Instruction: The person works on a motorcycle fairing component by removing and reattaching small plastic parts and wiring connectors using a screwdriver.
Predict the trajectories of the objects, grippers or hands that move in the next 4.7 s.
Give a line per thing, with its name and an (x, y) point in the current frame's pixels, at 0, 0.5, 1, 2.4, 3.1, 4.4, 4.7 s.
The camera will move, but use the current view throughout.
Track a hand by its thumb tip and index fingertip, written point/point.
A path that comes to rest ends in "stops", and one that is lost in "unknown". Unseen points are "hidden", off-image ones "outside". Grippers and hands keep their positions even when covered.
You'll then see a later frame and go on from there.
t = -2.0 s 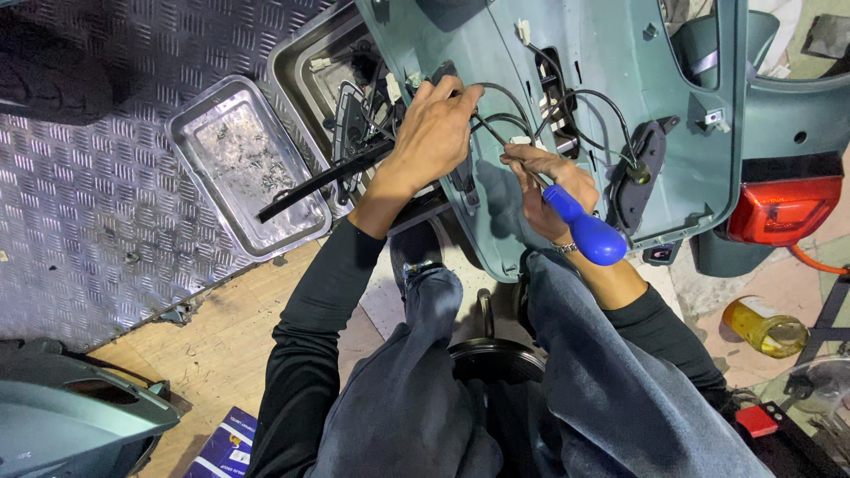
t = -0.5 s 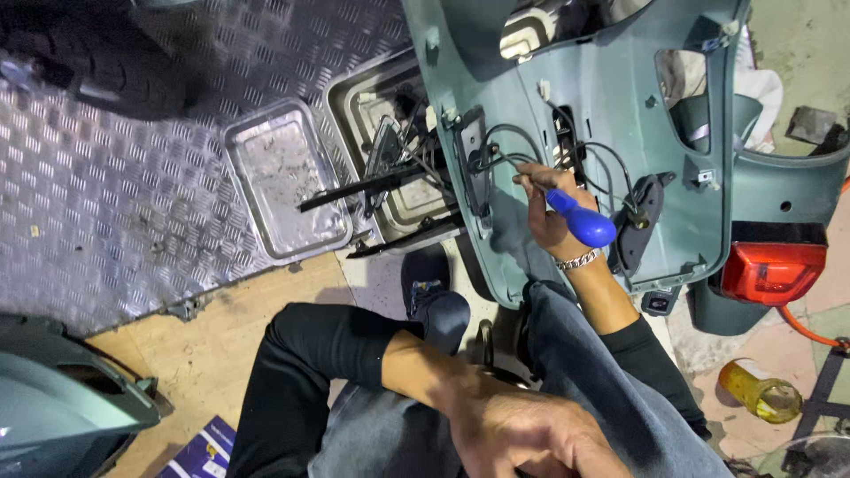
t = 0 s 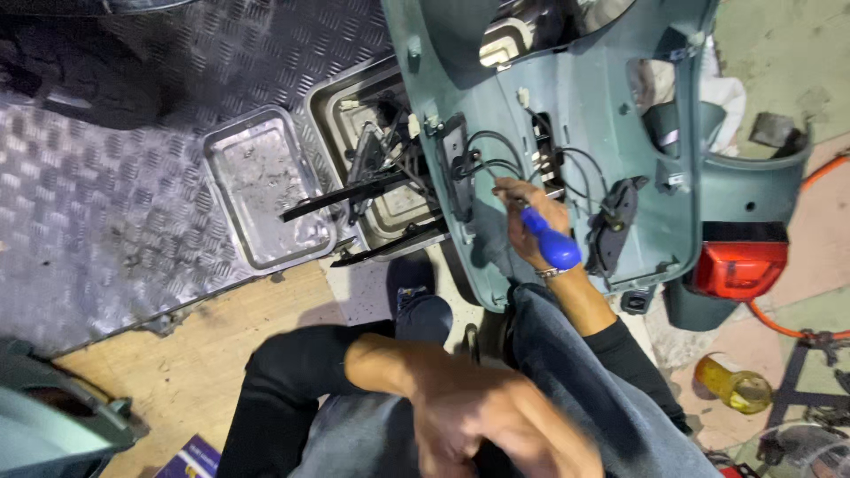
blue-handled screwdriver: (531, 219) (512, 231) (512, 229) (519, 254) (503, 254) (508, 255) (509, 258)
left hand: (549, 465)/(597, 422) (555, 279)/(569, 266) (570, 299)/(574, 271) (508, 198)/(517, 205) (500, 181)/(513, 189) stops
right hand: (507, 195)/(501, 195) (493, 216)/(485, 200) (491, 215)/(490, 200) (522, 254)/(516, 282) (518, 264)/(515, 288) (528, 276)/(532, 274) (524, 273)/(521, 264)

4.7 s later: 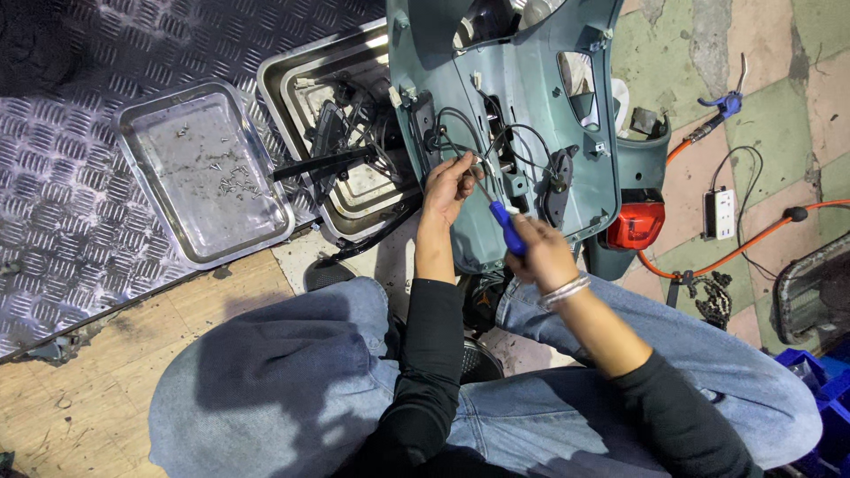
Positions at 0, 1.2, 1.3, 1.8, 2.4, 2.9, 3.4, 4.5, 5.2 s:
blue-handled screwdriver: (498, 210) (496, 210) (497, 212) (504, 204) (514, 223) (489, 237) (516, 239) (640, 244) (633, 240)
left hand: (471, 150)/(476, 159) (472, 153)/(476, 161) (472, 154)/(475, 161) (467, 143)/(457, 148) (197, 169)/(204, 168) (232, 194)/(219, 189) (211, 133)/(206, 122) (486, 115)/(494, 116) (492, 122)/(497, 119)
right hand: (514, 219)/(506, 215) (495, 237)/(509, 204) (495, 240)/(515, 214) (501, 225)/(515, 220) (515, 237)/(534, 223) (500, 258)/(513, 240) (532, 266)/(538, 243) (668, 270)/(661, 254) (662, 263)/(657, 251)

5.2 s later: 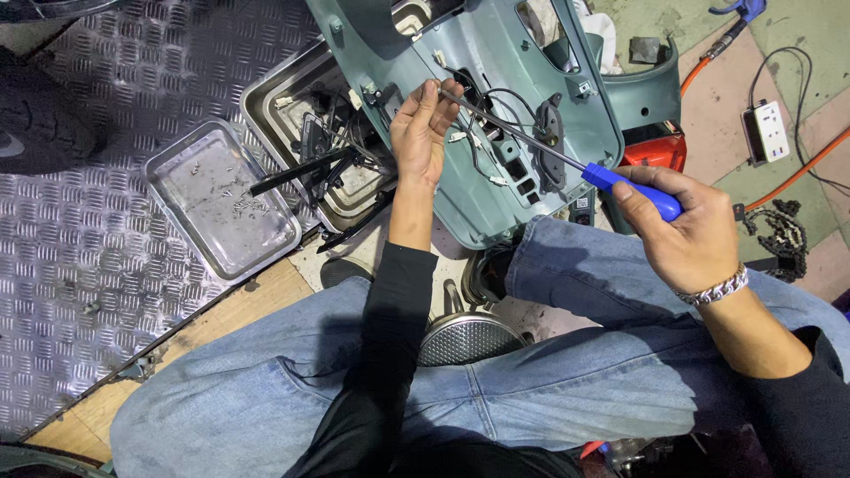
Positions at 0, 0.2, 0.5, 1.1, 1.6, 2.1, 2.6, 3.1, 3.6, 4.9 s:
blue-handled screwdriver: (587, 171) (586, 172) (581, 178) (517, 230) (503, 200) (439, 175) (433, 178) (438, 178) (445, 174) (436, 181)
small metal screw: (437, 89) (439, 89) (434, 98) (440, 182) (437, 181) (433, 179) (435, 180) (435, 180) (435, 180) hidden
left hand: (431, 87)/(438, 84) (435, 89)/(438, 86) (430, 98)/(441, 95) (439, 185)/(448, 176) (444, 183)/(448, 176) (447, 181)/(447, 167) (444, 181)/(447, 162) (446, 178)/(451, 168) (452, 178)/(457, 167) (433, 197)/(425, 188)
right hand: (619, 188)/(617, 178) (613, 191)/(612, 177) (607, 195)/(604, 189) (533, 248)/(535, 223) (518, 214)/(526, 191) (437, 173)/(455, 153) (445, 178)/(490, 149) (444, 174)/(466, 136) (452, 168)/(460, 133) (429, 187)/(498, 164)

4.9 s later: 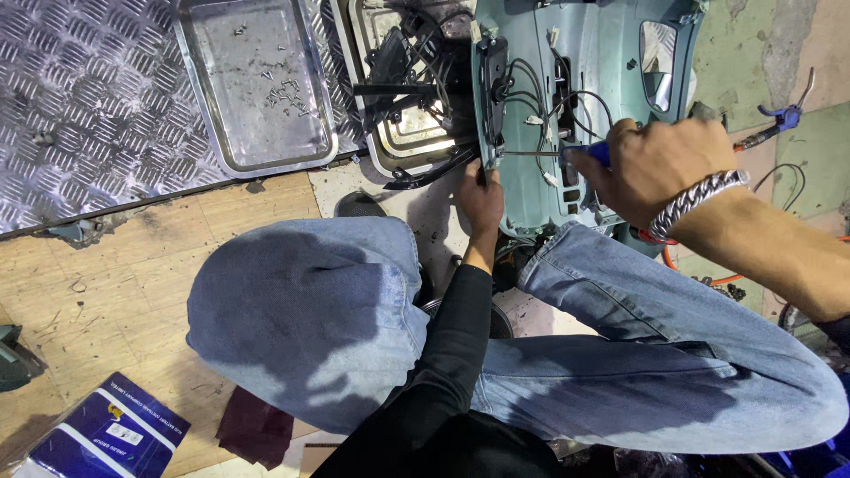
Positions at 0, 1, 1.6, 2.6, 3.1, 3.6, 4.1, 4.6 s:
blue-handled screwdriver: (571, 154) (565, 155) (561, 143) (549, 144) (595, 116) (797, 131) (609, 182) (619, 158)
large green motorcycle fairing: (582, 86) (579, 83) (579, 86) (578, 80) (573, 75) (547, 79) (532, 52) (551, 22)
black plastic light housing with wire: (622, 168) (622, 168) (622, 168) (622, 168) (622, 168) (622, 168) (624, 144) (699, 56)
left hand: (492, 169)/(483, 156) (502, 165)/(483, 162) (502, 165)/(494, 168) (502, 164)/(498, 163) (488, 153)/(480, 150) (447, 146)/(429, 126) (571, 177)/(549, 152) (638, 77)/(600, 77)
right hand: (569, 157)/(640, 162) (590, 171)/(558, 153) (551, 148)/(601, 135) (547, 133)/(592, 142) (602, 98)/(644, 94) (820, 98)/(833, 104) (601, 182)/(608, 166) (613, 150)/(613, 142)

